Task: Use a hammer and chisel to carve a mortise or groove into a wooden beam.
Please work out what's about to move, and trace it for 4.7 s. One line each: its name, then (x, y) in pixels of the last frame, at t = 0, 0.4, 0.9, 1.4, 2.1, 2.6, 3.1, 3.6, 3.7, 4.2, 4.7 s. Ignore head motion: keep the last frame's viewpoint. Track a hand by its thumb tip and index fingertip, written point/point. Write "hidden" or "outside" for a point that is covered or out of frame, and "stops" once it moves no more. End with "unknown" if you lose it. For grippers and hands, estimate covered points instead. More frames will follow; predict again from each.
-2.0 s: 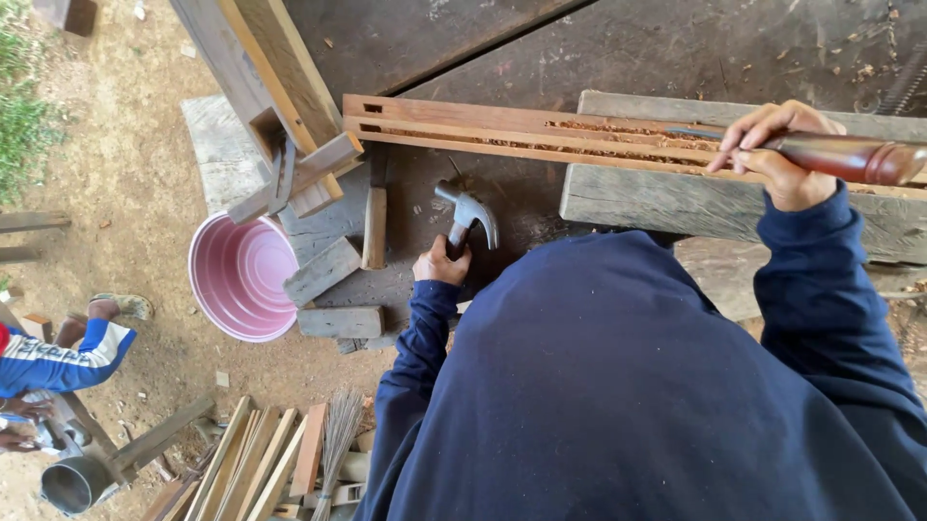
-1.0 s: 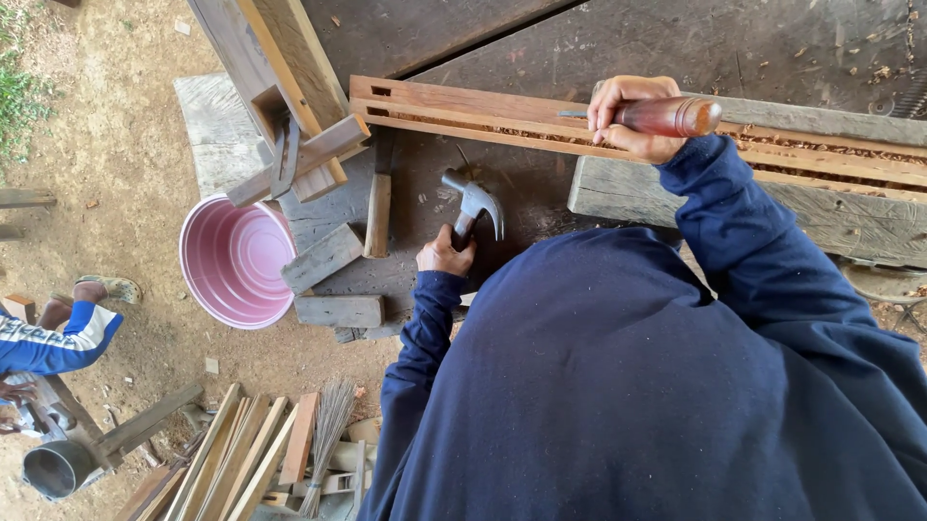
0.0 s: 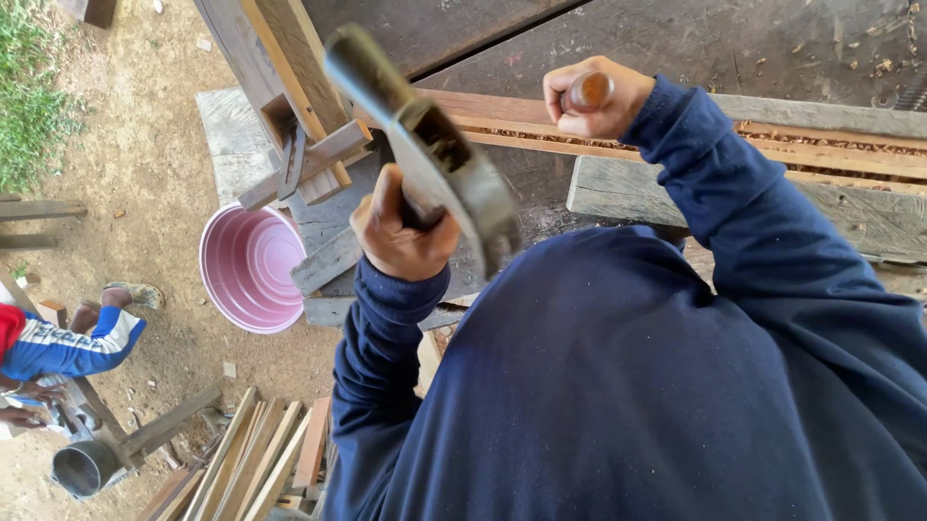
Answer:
steel claw hammer: (427, 166) (544, 108) (500, 102) (508, 100) (475, 242) (480, 242) (478, 245) (477, 244) (477, 245) (478, 245) (464, 246)
chisel with red-brown wooden handle: (585, 95) hidden hidden hidden (454, 99) (614, 94) (630, 133) (609, 109) (604, 106) (593, 93) (536, 79)
left hand: (449, 186)/(421, 188) (517, 169)/(494, 158) (488, 153)/(467, 154) (496, 151)/(479, 141) (478, 270)/(465, 268) (482, 271)/(466, 267) (482, 272)/(467, 270) (482, 272)/(466, 271) (481, 271)/(466, 271) (481, 272)/(467, 270) (470, 266)/(459, 262)
right hand: (561, 124)/(562, 121) (546, 117)/(539, 105) (536, 128)/(536, 119) (534, 129)/(530, 113) (480, 125)/(481, 119) (582, 118)/(579, 117) (596, 142)/(596, 142) (576, 119)/(575, 124) (572, 118)/(571, 123) (559, 114)/(559, 115) (522, 114)/(521, 116)

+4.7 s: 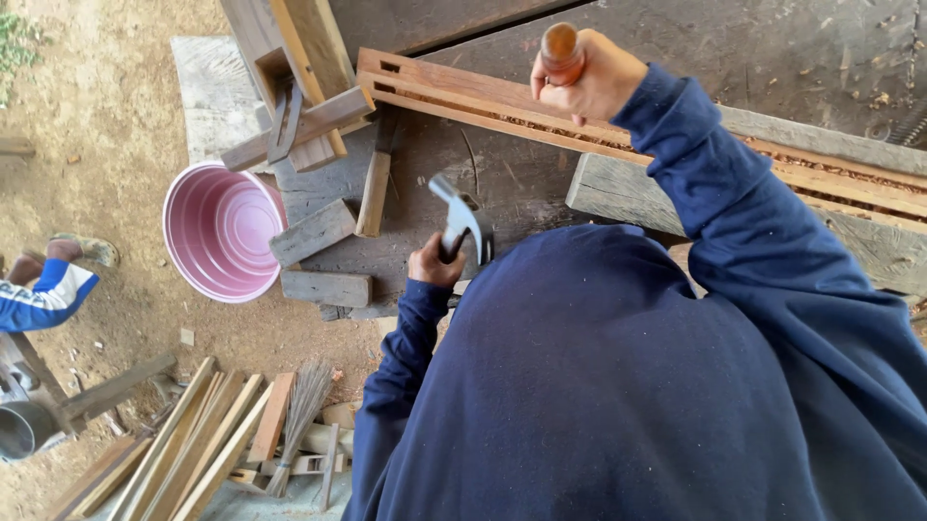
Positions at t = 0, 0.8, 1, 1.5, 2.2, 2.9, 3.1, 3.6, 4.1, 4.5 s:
steel claw hammer: (456, 229) (512, 51) (420, 8) (455, 16) (464, 69) (443, 226) (449, 218) (475, 208) (468, 221) (469, 215)
chisel with red-brown wooden handle: (562, 61) (561, 68) (557, 60) (554, 69) (550, 82) (504, 65) (659, 107) (703, 123) (649, 99) (630, 87)
left hand: (461, 250)/(449, 245) (502, 101)/(471, 87) (412, 21)/(389, 16) (445, 69)/(413, 68) (452, 127)/(430, 112) (453, 258)/(444, 261) (456, 248)/(446, 252) (481, 236)/(466, 238) (474, 250)/(464, 251) (475, 243)/(467, 245)
right hand: (542, 96)/(540, 98) (549, 96)/(544, 96) (539, 101)/(538, 102) (552, 37)/(533, 73) (528, 120)/(533, 123) (512, 99)/(517, 99) (610, 115)/(606, 123) (659, 119)/(650, 123) (604, 108)/(600, 113) (584, 103)/(583, 109)

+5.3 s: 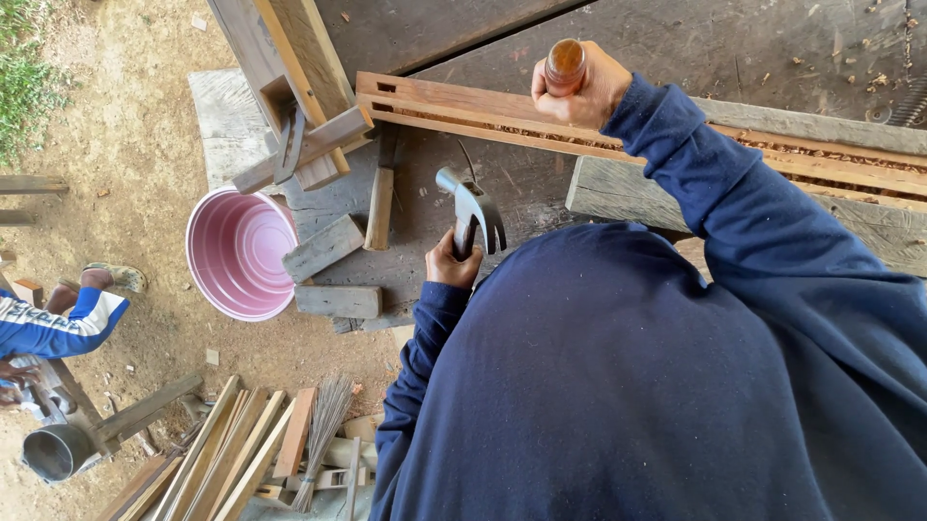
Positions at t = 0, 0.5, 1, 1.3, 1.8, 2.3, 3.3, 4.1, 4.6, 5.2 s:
steel claw hammer: (466, 217) (466, 215) (465, 215) (467, 216) (459, 199) (462, 199) (491, 88) (523, 111) (529, 117) (528, 104)
left hand: (475, 246)/(468, 241) (474, 246)/(468, 237) (474, 245)/(469, 234) (474, 245)/(469, 241) (467, 228)/(458, 229) (470, 228)/(463, 226) (483, 140)/(454, 111) (473, 158)/(458, 135) (478, 174)/(466, 146) (491, 159)/(479, 141)
right hand: (539, 103)/(544, 103) (538, 105)/(543, 105) (538, 108)/(542, 107) (537, 107)/(541, 107) (536, 110)/(541, 110) (537, 109)/(542, 110) (537, 110)/(530, 103) (543, 99)/(534, 91) (537, 127)/(531, 103) (543, 122)/(529, 91)

